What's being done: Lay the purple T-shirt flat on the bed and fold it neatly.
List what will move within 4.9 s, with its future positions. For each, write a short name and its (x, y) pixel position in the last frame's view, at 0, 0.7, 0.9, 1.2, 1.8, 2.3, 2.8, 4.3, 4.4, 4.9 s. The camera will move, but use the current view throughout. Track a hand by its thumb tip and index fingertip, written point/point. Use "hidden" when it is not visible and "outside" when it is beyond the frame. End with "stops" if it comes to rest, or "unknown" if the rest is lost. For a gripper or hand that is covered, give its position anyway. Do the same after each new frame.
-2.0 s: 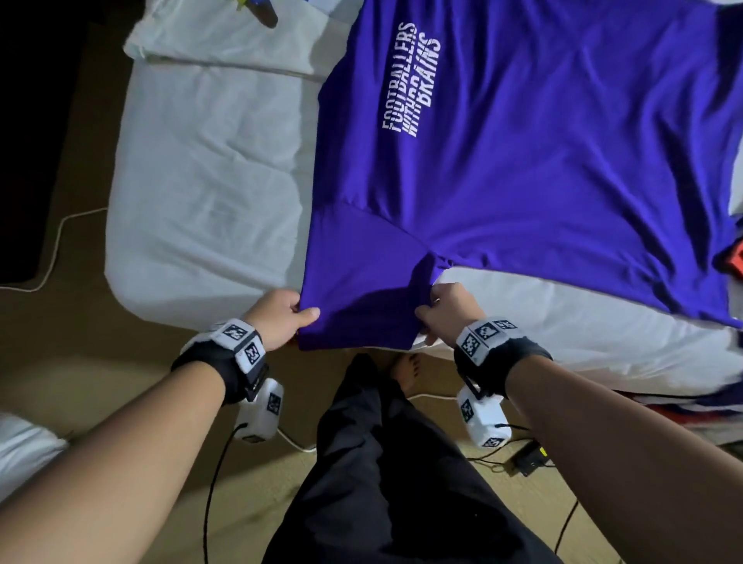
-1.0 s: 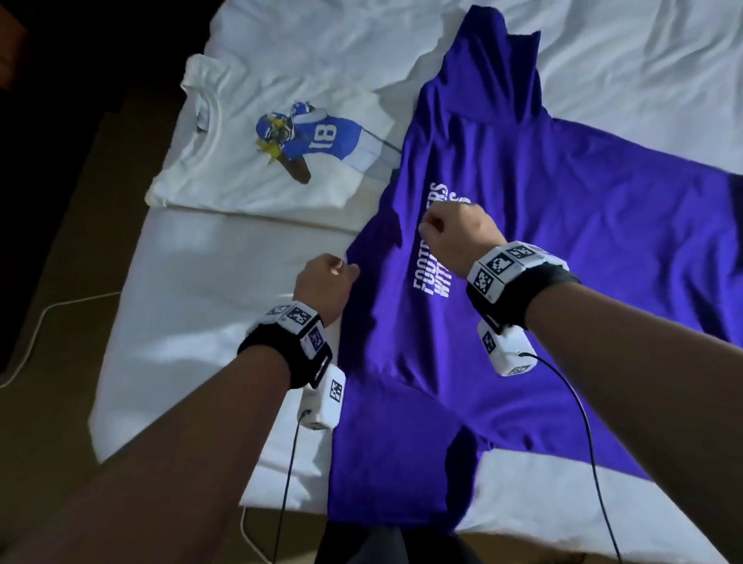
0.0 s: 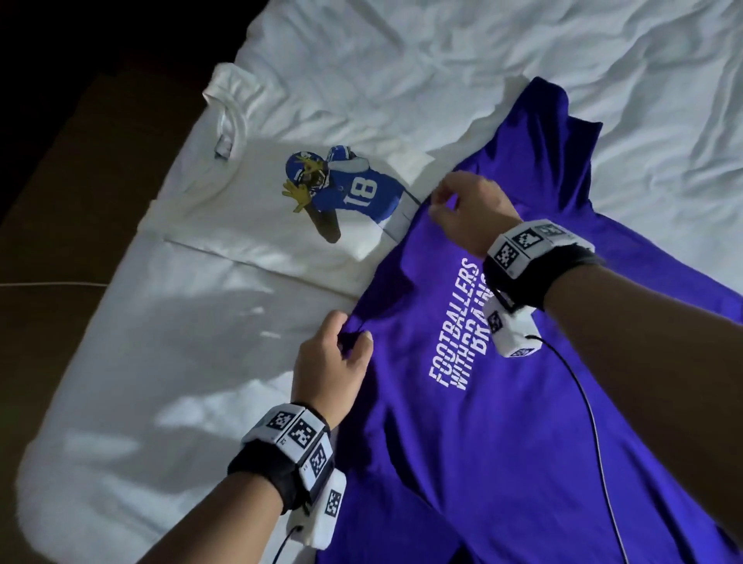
purple T-shirt: (551, 390) (550, 387) (551, 384) (547, 394) (585, 409) (587, 410) (600, 419) (595, 399) (595, 398) (601, 388)
left hand: (368, 330)/(356, 337) (380, 350)/(374, 334) (361, 347)/(343, 332) (332, 340)/(326, 348) (370, 458)/(342, 479) outside/(481, 537) outside (610, 455)/(575, 386) (627, 454)/(595, 387) (647, 469)/(617, 410)
right hand: (436, 203)/(436, 205) (426, 220)/(417, 214) (417, 225)/(412, 209) (417, 226)/(405, 213) (532, 476)/(523, 455) outside outside outside (740, 403)/(740, 369) outside

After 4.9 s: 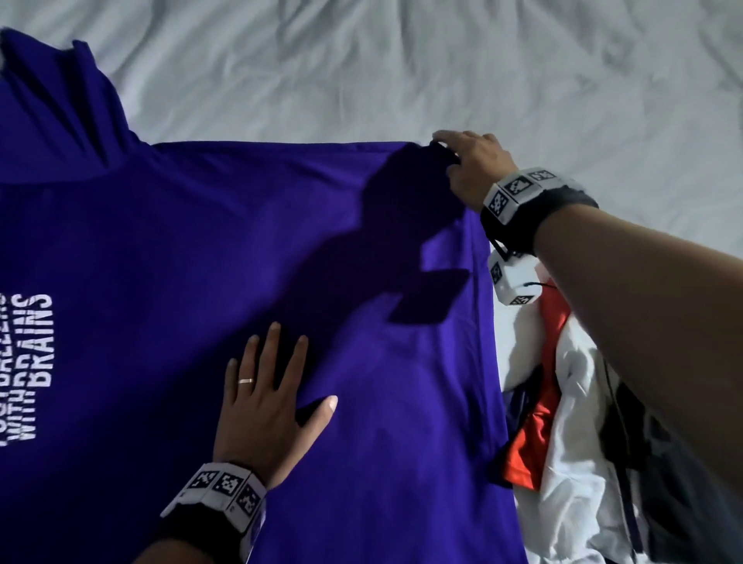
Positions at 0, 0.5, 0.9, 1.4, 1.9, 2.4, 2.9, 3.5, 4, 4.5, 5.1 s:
purple T-shirt: (203, 349) (211, 335) (204, 351) (161, 393) (130, 411) (112, 392) (166, 311) (180, 295) (178, 294) (178, 296) (171, 306)
left hand: (331, 404)/(302, 348) (325, 405)/(300, 350) (326, 407)/(300, 348) (255, 539)/(240, 449) outside outside (55, 348)/(79, 339) (103, 324)/(102, 317) (148, 337)/(110, 293) (210, 422)/(184, 341) (40, 445)/(106, 388)
right hand: (455, 169)/(438, 135) (462, 140)/(472, 128) (381, 320)/(378, 268) (382, 534)/(391, 459) outside (451, 511)/(438, 490) (453, 323)/(443, 321) (459, 324)/(460, 303) (429, 320)/(432, 284) (427, 373)/(450, 317) (448, 410)/(444, 380)

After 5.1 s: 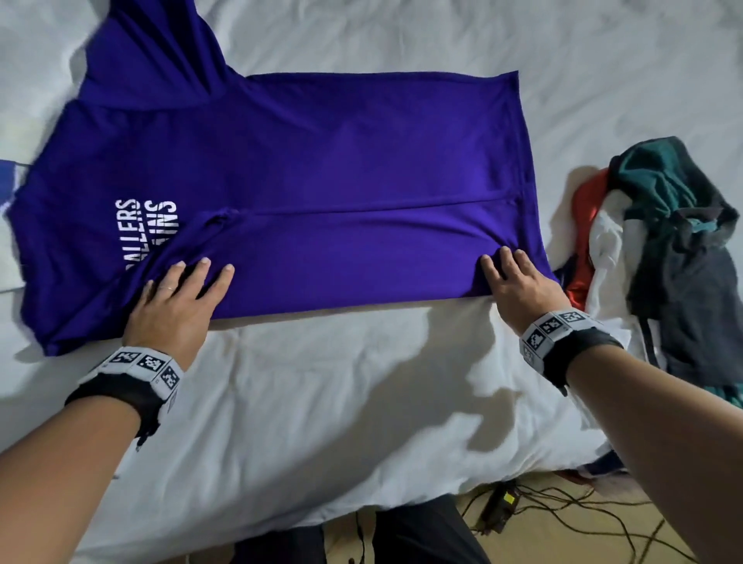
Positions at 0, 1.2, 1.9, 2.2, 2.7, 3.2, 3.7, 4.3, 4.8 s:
purple T-shirt: (279, 203) (299, 299) (292, 302) (282, 305) (273, 304) (265, 299) (262, 307) (233, 327) (225, 333)
left hand: (178, 319)/(222, 278) (298, 352)/(273, 309) (219, 442)/(178, 395) (123, 396)/(134, 383) (94, 409)/(86, 393) (68, 432)/(56, 447) (58, 464)/(44, 469) (45, 472)/(71, 473) (44, 469)/(37, 486)
right hand: (502, 288)/(492, 274) (490, 304)/(492, 270) (291, 386)/(292, 340) (267, 380)/(280, 331) (213, 311)/(234, 296) (234, 247)/(243, 238) (205, 264)/(206, 240) (108, 258)/(93, 246) (122, 250)/(102, 244)

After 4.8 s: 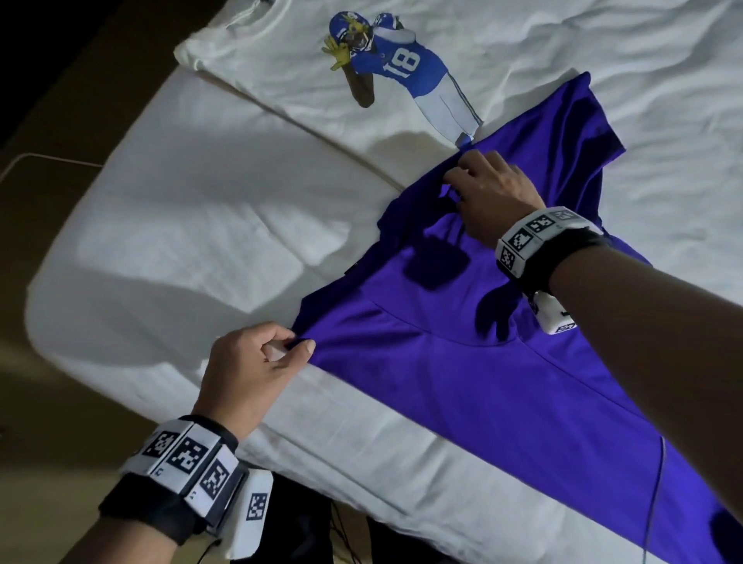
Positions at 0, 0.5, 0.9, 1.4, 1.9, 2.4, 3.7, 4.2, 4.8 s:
purple T-shirt: (563, 361) (560, 361) (558, 366) (585, 368) (585, 368) (575, 366) (584, 366) (572, 361) (617, 401)
left hand: (316, 344)/(298, 352) (297, 352)/(282, 362) (334, 372)/(332, 319) (333, 343)/(300, 343) (343, 345)/(363, 332) (333, 380)/(330, 347) (608, 298)/(611, 270) (577, 251)/(590, 224) (607, 283)/(598, 268)
right hand: (467, 203)/(452, 184) (471, 196)/(458, 189) (480, 188)/(463, 181) (553, 328)/(549, 319) (510, 453)/(505, 446) (505, 464)/(509, 463) outside/(740, 382) outside outside

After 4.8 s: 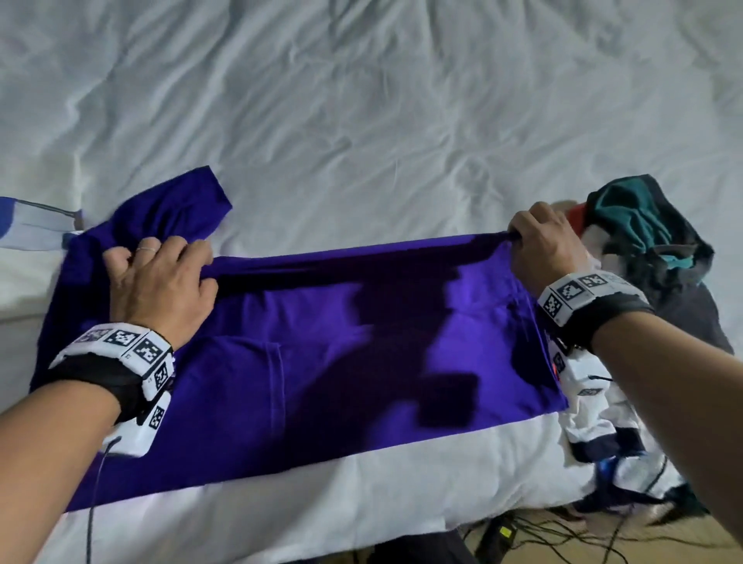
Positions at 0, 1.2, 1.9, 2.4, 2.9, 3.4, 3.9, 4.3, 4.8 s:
purple T-shirt: (290, 355) (295, 375) (298, 377) (301, 380) (265, 386) (235, 398) (222, 407) (233, 404) (223, 417)
left hand: (199, 279)/(193, 269) (256, 326)/(258, 303) (334, 383)/(301, 317) (332, 381)/(299, 316) (203, 417)/(184, 374) (87, 467)/(82, 421) (52, 492)/(56, 514) (56, 488)/(35, 504) (55, 500)/(50, 513)
right hand: (521, 240)/(519, 236) (506, 281)/(500, 276) (465, 347)/(481, 291) (450, 341)/(466, 296) (286, 327)/(306, 310) (169, 299)/(184, 290) (136, 530)/(131, 516) (178, 451)/(200, 457) (183, 473)/(191, 470)

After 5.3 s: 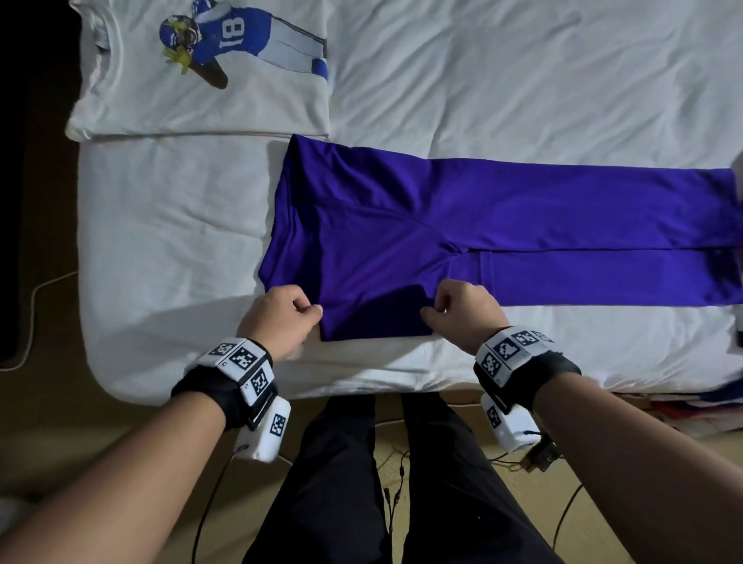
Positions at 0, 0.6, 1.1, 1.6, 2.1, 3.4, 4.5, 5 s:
purple T-shirt: (493, 235) (487, 225) (482, 222) (500, 222) (493, 227) (514, 231) (505, 218) (498, 221)
left hand: (319, 306)/(308, 316) (284, 173)/(277, 158) (279, 140)/(285, 148) (292, 143)/(286, 147) (322, 216)/(309, 162) (338, 200)/(324, 194) (315, 173)/(312, 167) (304, 147)/(304, 151)
right hand: (425, 311)/(444, 312) (309, 244)/(336, 238) (327, 250)/(336, 255) (455, 164)/(457, 161) (415, 287)/(426, 232) (470, 190)/(474, 209) (451, 175)/(451, 154) (434, 202)/(442, 173)

